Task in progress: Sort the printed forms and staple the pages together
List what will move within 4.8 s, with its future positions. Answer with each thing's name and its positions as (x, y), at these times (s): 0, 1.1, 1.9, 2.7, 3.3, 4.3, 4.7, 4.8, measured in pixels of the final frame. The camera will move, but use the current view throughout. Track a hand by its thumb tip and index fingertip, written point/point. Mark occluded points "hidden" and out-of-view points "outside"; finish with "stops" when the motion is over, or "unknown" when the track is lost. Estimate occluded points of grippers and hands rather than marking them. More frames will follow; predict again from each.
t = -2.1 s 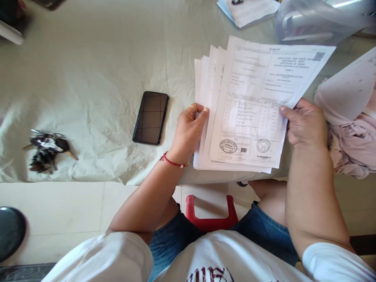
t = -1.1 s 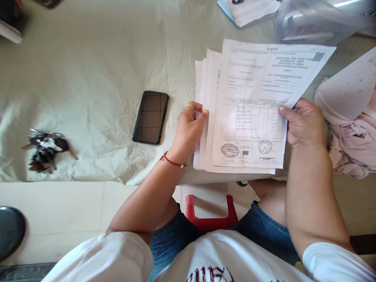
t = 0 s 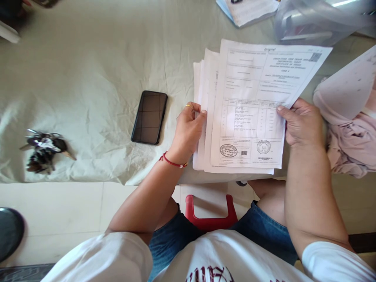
stack of printed forms: (253, 107) (251, 105) (243, 106) (245, 102) (249, 103) (243, 105) (247, 101) (248, 100)
left hand: (204, 114)/(201, 114) (204, 110)/(199, 111) (196, 110)/(195, 110) (199, 111)/(196, 110) (201, 107)/(196, 113) (199, 109)/(195, 112) (201, 109)/(196, 112) (202, 109)/(196, 112)
right hand: (269, 107)/(277, 100) (270, 106)/(277, 99) (269, 105)/(269, 100) (270, 102)/(269, 98) (274, 102)/(274, 103) (270, 102)/(270, 96) (274, 100)/(275, 94) (274, 100)/(276, 94)

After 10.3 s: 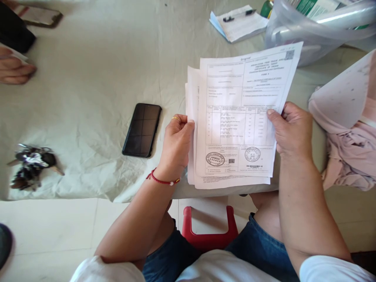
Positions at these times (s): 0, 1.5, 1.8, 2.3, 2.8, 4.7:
left hand: (196, 124)/(188, 125) (195, 120)/(187, 126) (195, 120)/(186, 126) (195, 120)/(186, 126) (195, 119)/(186, 127) (186, 120)/(179, 119)
right hand: (264, 111)/(264, 110) (262, 109)/(264, 113) (262, 110)/(264, 113) (262, 111)/(264, 113) (262, 110)/(264, 112) (262, 114)/(262, 117)

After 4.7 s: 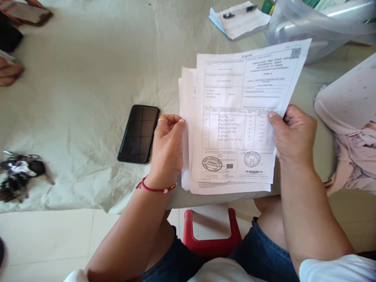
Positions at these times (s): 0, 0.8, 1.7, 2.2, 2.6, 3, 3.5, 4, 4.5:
stack of printed forms: (236, 120) (235, 119) (252, 113) (265, 99) (261, 104) (249, 112) (245, 116) (262, 107) (228, 128)
left hand: (186, 123)/(179, 122) (189, 124)/(186, 125) (187, 121)/(184, 121) (182, 123)/(177, 117) (184, 121)/(182, 119) (190, 117)/(189, 126) (192, 123)/(196, 123) (191, 123)/(192, 124) (189, 122)/(189, 124)
right hand: (267, 115)/(267, 118) (264, 116)/(265, 117) (291, 110)/(295, 99) (306, 103)/(317, 92) (296, 107)/(302, 95) (272, 112)/(276, 104) (272, 111)/(274, 105) (294, 103)/(299, 97) unknown

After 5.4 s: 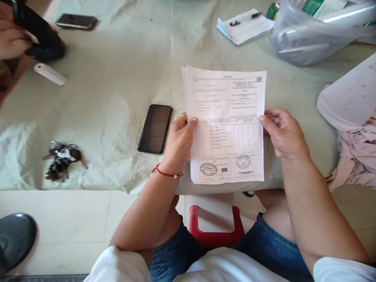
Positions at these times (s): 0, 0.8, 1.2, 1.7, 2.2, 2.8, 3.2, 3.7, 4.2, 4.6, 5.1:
stack of printed forms: (227, 125) (282, 71) (241, 80) (241, 72) (226, 123) (245, 144) (248, 148) (251, 165) stops
left hand: (201, 117)/(202, 116) (212, 116)/(199, 117) (217, 142)/(211, 126) (216, 125)/(215, 116) (192, 106)/(194, 114) (216, 121)/(215, 124) (221, 116)/(227, 123) (239, 127)/(237, 139) (237, 121)/(238, 146) (232, 122)/(230, 140) (240, 125)/(236, 141)
right hand: (256, 117)/(263, 114) (300, 102)/(294, 85) unknown

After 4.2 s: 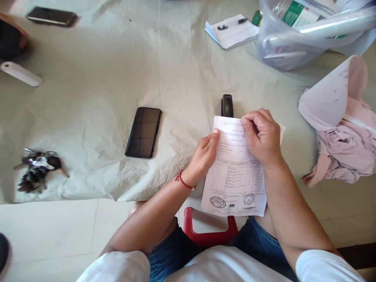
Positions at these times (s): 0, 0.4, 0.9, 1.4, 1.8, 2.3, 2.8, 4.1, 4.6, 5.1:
stack of printed forms: (240, 166) (238, 167) (240, 169) (239, 167) (235, 166) (227, 165) (226, 164) (231, 164) stops
left hand: (224, 125)/(227, 148) (220, 126)/(220, 143) (227, 128)/(225, 144) (226, 128)/(227, 146) (219, 124)/(220, 145) (212, 121)/(207, 142) (212, 121)/(197, 143) (204, 124)/(206, 126) (204, 123)/(204, 126) (203, 121)/(199, 126)
right hand: (243, 118)/(241, 127) (240, 119)/(239, 127) (237, 119)/(231, 121) (234, 121)/(228, 125) (242, 121)/(236, 122) (255, 126)/(257, 125) (256, 123)/(259, 123) (263, 116)/(266, 118) (265, 114)/(264, 115) (264, 111)/(265, 113)

